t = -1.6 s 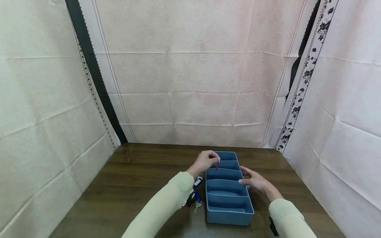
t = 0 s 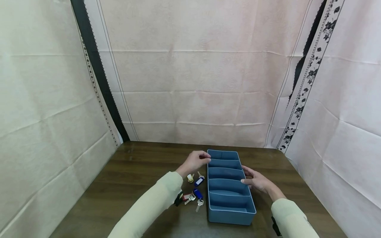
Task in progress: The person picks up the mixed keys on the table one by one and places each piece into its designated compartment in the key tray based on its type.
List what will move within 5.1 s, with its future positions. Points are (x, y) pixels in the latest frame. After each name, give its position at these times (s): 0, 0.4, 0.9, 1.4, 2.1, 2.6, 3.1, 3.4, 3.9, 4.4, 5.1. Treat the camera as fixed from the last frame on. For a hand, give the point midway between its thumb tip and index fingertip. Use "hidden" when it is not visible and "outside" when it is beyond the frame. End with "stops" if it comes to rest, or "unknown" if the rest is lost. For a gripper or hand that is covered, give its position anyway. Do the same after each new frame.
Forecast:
key with red tag: (189, 198) (189, 198) (189, 198) (189, 198) (189, 198) (189, 199) (189, 199) (188, 198) (186, 191) (192, 183) (200, 175)
left hand: (209, 159) (202, 162) (194, 168) (190, 178) (190, 190) (192, 193) (191, 193) (190, 192) (189, 185) (192, 177) (199, 168)

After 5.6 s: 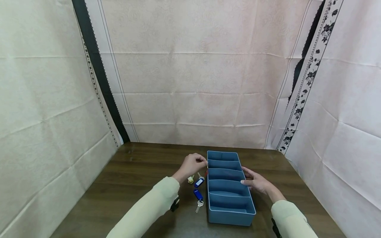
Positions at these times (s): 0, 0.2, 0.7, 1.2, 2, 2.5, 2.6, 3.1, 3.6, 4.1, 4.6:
key with red tag: (207, 170) (210, 168) (219, 169) (224, 175) hidden hidden hidden hidden hidden hidden hidden
left hand: (206, 163) (209, 161) (218, 163) (225, 165) (212, 162) (202, 164) (200, 165) (193, 173) (191, 181) stops

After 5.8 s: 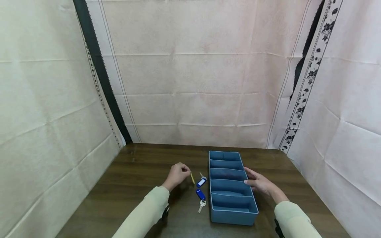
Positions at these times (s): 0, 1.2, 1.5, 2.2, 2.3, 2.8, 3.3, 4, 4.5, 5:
key with yellow tag: (192, 178) (206, 174) (210, 174) (225, 179) (226, 180) (220, 193) stops
left hand: (188, 173) (204, 168) (209, 167) (223, 173) (224, 174) (221, 172) (215, 171) (205, 172) (201, 182) (202, 196)

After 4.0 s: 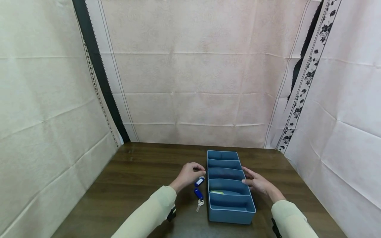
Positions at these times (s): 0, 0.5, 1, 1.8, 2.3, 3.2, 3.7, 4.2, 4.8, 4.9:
key with plain blue tag: (199, 198) (199, 198) (200, 199) (199, 197) (198, 196) (196, 186) (200, 183) (215, 185) (235, 200) (236, 202)
left hand: (204, 172) (200, 181) (200, 195) (197, 197) (195, 197) (194, 179) (199, 176) (214, 178) (234, 193) (236, 195)

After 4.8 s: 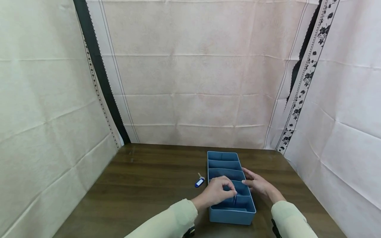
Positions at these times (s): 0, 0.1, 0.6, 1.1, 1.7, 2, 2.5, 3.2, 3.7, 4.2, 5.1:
left hand: (234, 193) (236, 195) (234, 191) (225, 179) (208, 166) (203, 166) (201, 171) (202, 175) (203, 178) (202, 178) (199, 172)

